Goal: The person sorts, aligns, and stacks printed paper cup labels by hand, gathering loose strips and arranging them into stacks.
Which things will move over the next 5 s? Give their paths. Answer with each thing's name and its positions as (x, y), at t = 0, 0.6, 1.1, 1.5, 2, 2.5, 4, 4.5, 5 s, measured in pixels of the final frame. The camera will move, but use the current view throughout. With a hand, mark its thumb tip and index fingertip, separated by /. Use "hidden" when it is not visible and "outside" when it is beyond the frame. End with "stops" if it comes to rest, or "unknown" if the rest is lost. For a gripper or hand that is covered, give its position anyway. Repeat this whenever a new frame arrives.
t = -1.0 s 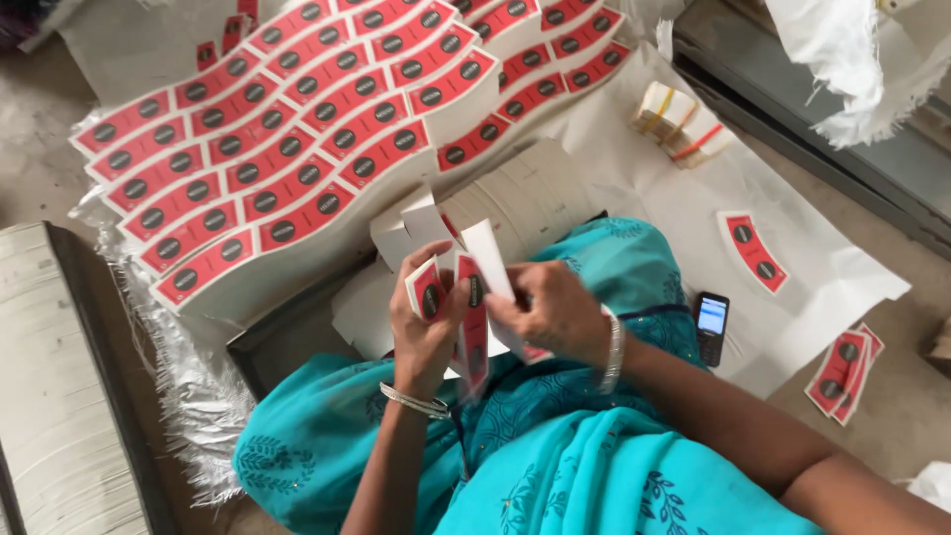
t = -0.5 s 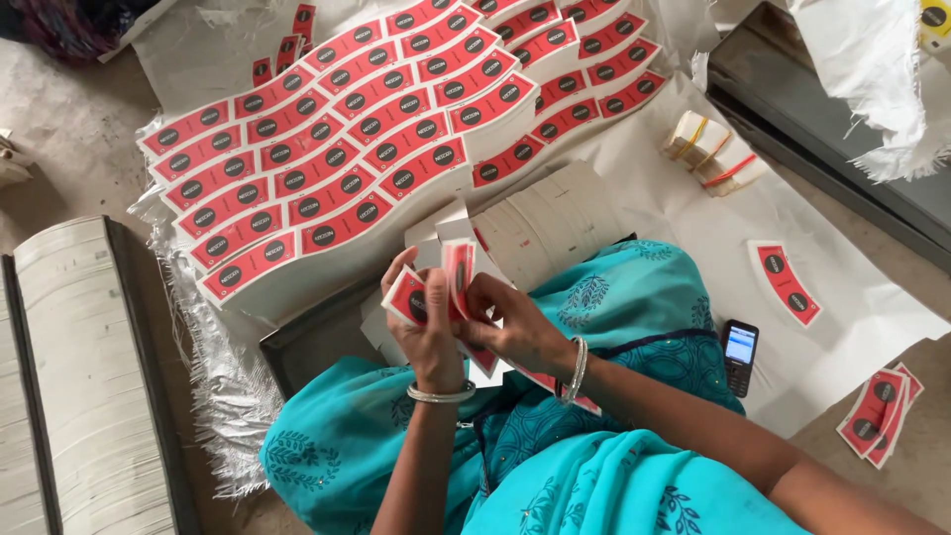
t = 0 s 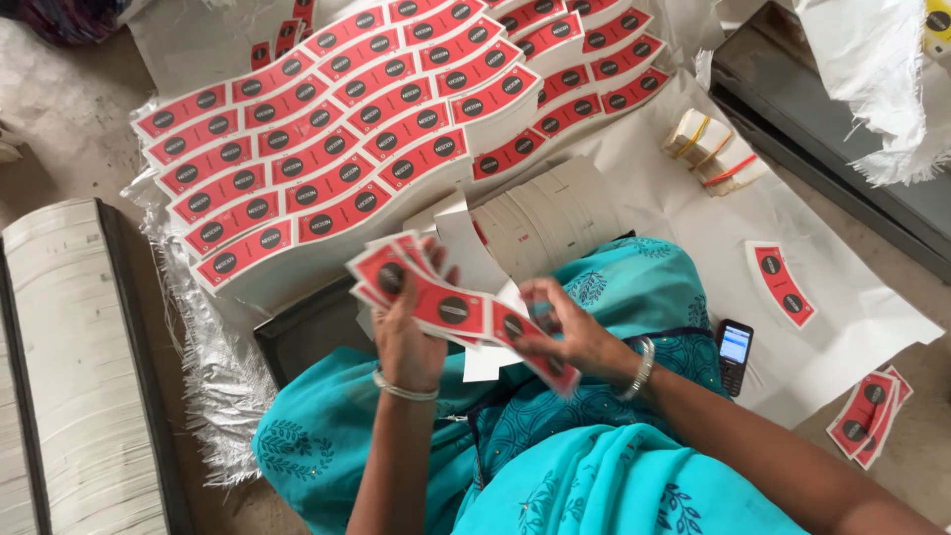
small stack of red cup labels: (450, 311) (437, 372) (488, 416) (466, 331) (561, 223) stops
joined red label strips with white backs: (474, 260) (474, 260) (474, 260) (474, 260) (476, 277) (519, 266) (430, 423) (418, 414) (407, 427)
left hand: (412, 269)/(412, 248) (416, 295)/(444, 280) (477, 360)/(504, 341) (472, 292)/(482, 286) (422, 238)/(396, 242) (500, 225)/(489, 218) (463, 341)/(452, 336) (428, 303)/(455, 304) (421, 339)/(432, 359)
right hand: (523, 344)/(521, 295) (570, 298)/(555, 314) (485, 346)/(446, 305) (492, 341)/(480, 335) (570, 231)/(581, 213) (561, 225)/(561, 214) (593, 277)/(582, 273) (456, 350)/(434, 287) (501, 349)/(503, 343)

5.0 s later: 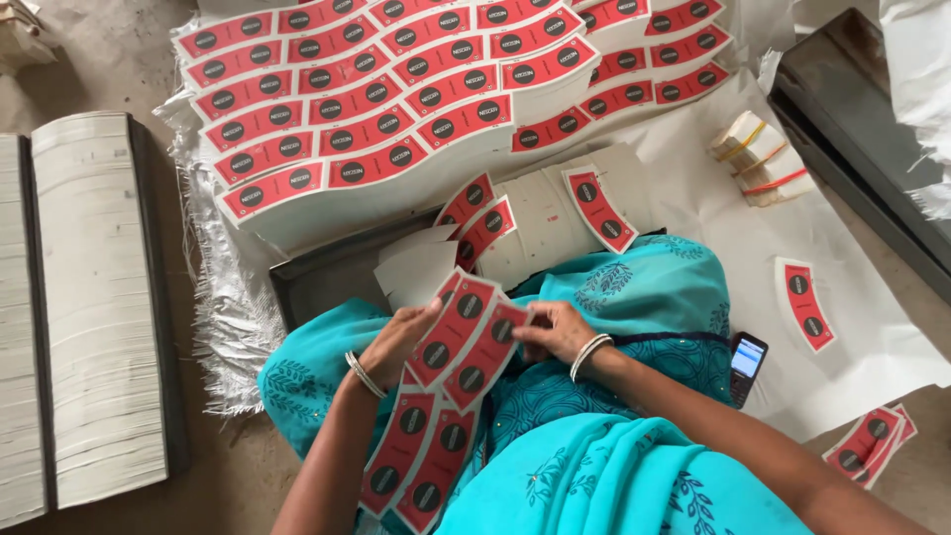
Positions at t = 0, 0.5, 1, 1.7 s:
joined red label strips with white backs: (438, 394) (441, 401) (454, 402) (463, 383)
left hand: (440, 308)/(446, 330) (438, 294)/(451, 308) (470, 314)/(482, 326) (470, 325)/(462, 330)
right hand: (517, 330)/(518, 325) (450, 318)/(426, 319) (502, 324)/(509, 271) (520, 309)/(529, 314)

